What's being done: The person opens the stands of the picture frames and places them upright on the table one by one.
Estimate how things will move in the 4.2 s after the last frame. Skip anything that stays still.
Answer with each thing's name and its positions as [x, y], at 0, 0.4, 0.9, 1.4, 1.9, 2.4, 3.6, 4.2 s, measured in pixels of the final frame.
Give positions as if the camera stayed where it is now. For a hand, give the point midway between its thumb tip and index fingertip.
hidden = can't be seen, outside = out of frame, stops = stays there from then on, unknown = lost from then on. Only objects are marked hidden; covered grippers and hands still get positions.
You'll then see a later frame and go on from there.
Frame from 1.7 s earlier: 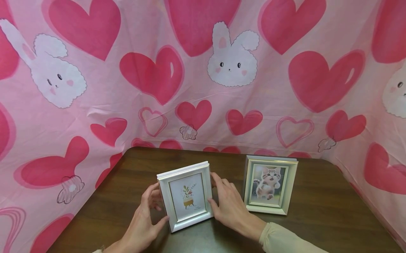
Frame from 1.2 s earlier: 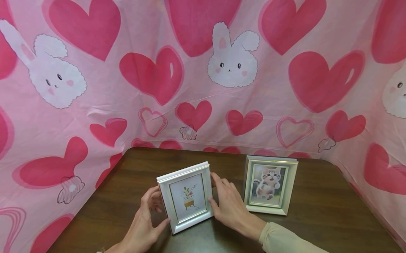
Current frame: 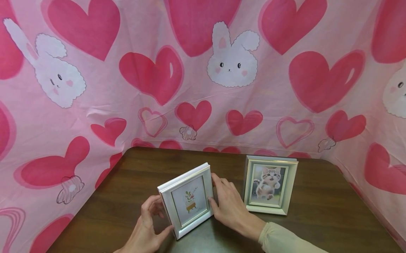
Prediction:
left hand: [166, 214] [169, 216] [172, 221] [174, 224] [175, 226] [169, 214] [190, 202] [191, 206]

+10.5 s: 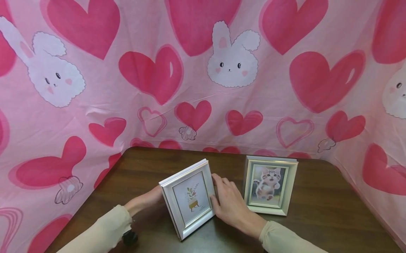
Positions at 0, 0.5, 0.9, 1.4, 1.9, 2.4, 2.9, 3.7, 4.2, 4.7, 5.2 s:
white picture frame with plant print: [190, 198] [190, 198] [190, 197] [190, 197] [190, 197] [190, 196] [190, 195] [190, 191] [190, 189] [191, 186] [191, 185]

